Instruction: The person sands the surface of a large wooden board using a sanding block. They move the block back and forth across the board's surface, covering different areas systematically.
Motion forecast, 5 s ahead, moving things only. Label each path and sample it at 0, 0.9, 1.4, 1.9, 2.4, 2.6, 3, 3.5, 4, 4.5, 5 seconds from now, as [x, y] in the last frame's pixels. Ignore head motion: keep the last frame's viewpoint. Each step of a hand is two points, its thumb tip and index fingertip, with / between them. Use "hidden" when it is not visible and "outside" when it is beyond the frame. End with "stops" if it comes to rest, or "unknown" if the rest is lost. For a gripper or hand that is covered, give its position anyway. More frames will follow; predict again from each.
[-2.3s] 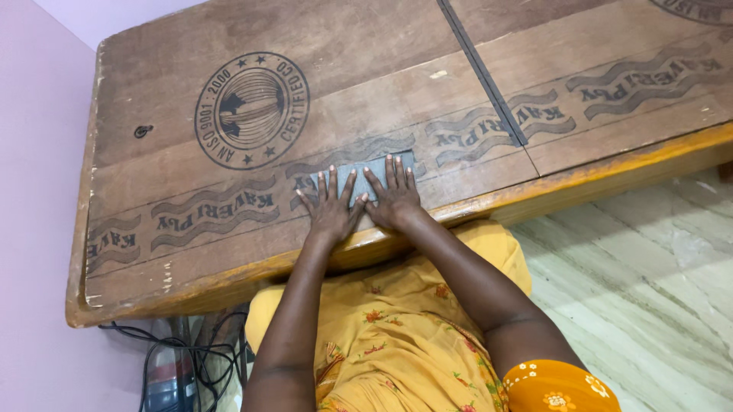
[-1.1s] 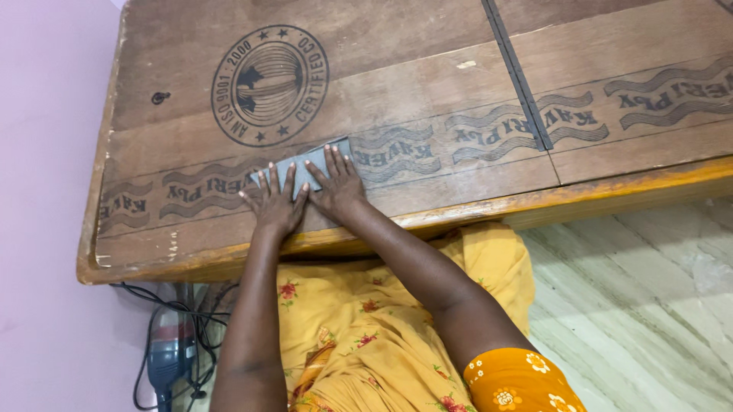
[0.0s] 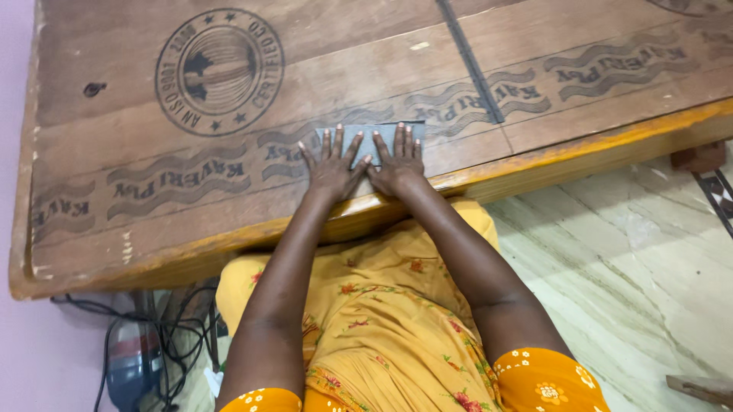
grey sandpaper sheet: [370, 143] [142, 195] [373, 144] [383, 109] [347, 58] [269, 103] [259, 166] [419, 39] [173, 150] [208, 67] [406, 0]
left hand: [370, 159]/[359, 133] [157, 208]/[131, 199] [367, 171]/[355, 139] [325, 183]/[306, 153] [288, 170]/[264, 150] [240, 159]/[215, 154] [222, 173]/[193, 168] [229, 176]/[201, 168] [159, 170]/[136, 185] [207, 168]/[183, 172] [229, 172]/[200, 162]
right hand: [365, 164]/[377, 130] [287, 182]/[287, 153] [356, 154]/[360, 133] [345, 129]/[369, 90] [308, 80]/[331, 45] [244, 135]/[252, 94] [243, 205]/[233, 163] [373, 51]/[405, 17] [173, 183]/[161, 148] [196, 99]/[195, 63] [370, 24]/outside

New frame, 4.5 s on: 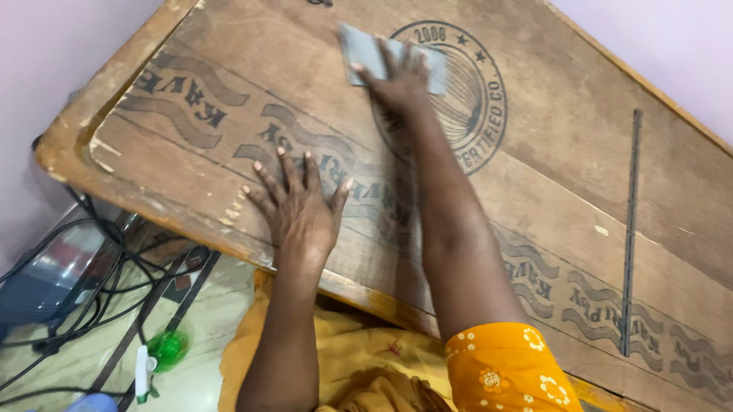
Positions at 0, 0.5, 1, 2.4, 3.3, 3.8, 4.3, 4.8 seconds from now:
grey sandpaper sheet: [394, 62] [574, 194] [477, 265] [480, 193] [379, 103] [465, 60] [546, 132] [514, 212]
left hand: [348, 182]/[305, 149] [357, 199]/[331, 157] [373, 209]/[357, 168] [381, 217]/[369, 174] [401, 205]/[353, 158] [392, 212]/[355, 165] [393, 209]/[359, 162] [393, 208]/[362, 160]
right hand: [356, 73]/[381, 41] [540, 181]/[571, 170] [439, 273]/[468, 230] [443, 194]/[469, 161] [342, 125]/[358, 82] [428, 56]/[452, 34] [513, 121]/[543, 108] [479, 216]/[503, 183]

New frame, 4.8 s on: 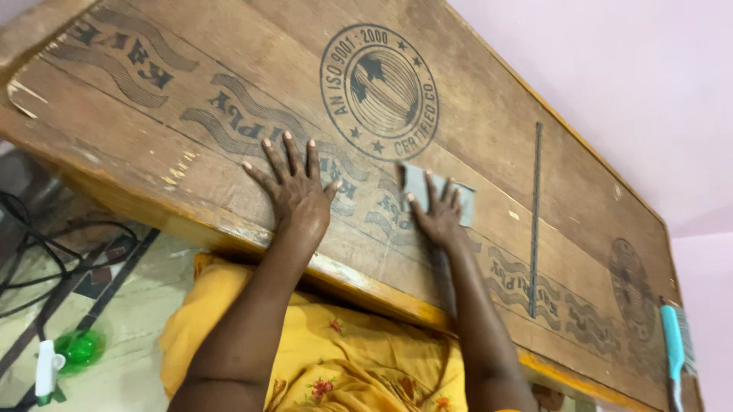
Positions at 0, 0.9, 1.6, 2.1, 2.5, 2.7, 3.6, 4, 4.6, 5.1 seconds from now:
grey sandpaper sheet: [438, 195] [422, 215] [452, 186] [517, 256] [450, 255] [376, 213] [431, 163] [505, 260] [285, 142] [328, 76]
left hand: [338, 183]/[310, 138] [339, 188]/[311, 145] [335, 189]/[308, 144] [340, 189]/[316, 145] [346, 188]/[320, 154] [339, 174]/[308, 148] [294, 146]/[254, 127] [300, 158]/[261, 136] [275, 129]/[234, 104] [262, 122]/[222, 98]
right hand: [410, 197]/[429, 171] [430, 212]/[438, 203] [431, 175]/[444, 159] [504, 226]/[523, 230] [420, 234]/[443, 221] [335, 213]/[364, 185] [412, 152]/[425, 142] [497, 235]/[516, 240] [259, 156]/[272, 122] [300, 71]/[308, 56]

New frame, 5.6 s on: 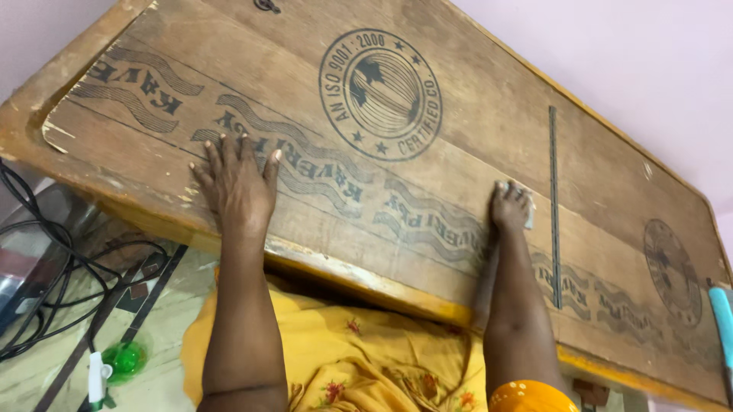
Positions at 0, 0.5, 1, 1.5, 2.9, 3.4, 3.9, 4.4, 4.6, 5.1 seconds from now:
grey sandpaper sheet: [515, 206] [428, 206] [277, 176] [255, 69] [305, 179] [268, 76] [279, 130] [313, 190] [278, 128] [128, 68]
left hand: [278, 155]/[244, 136] [294, 173]/[260, 143] [323, 190]/[316, 151] [289, 75]/[260, 42] [323, 194]/[310, 156] [291, 89]/[266, 58] [298, 146]/[280, 112] [327, 203]/[314, 165] [295, 142]/[275, 106] [163, 75]/[102, 40]
right hand: [497, 181]/[513, 176] [415, 184]/[431, 176] [380, 166]/[387, 144] [364, 176]/[369, 156] [360, 179]/[360, 163] [357, 187]/[357, 169] [357, 181]/[358, 163] stops

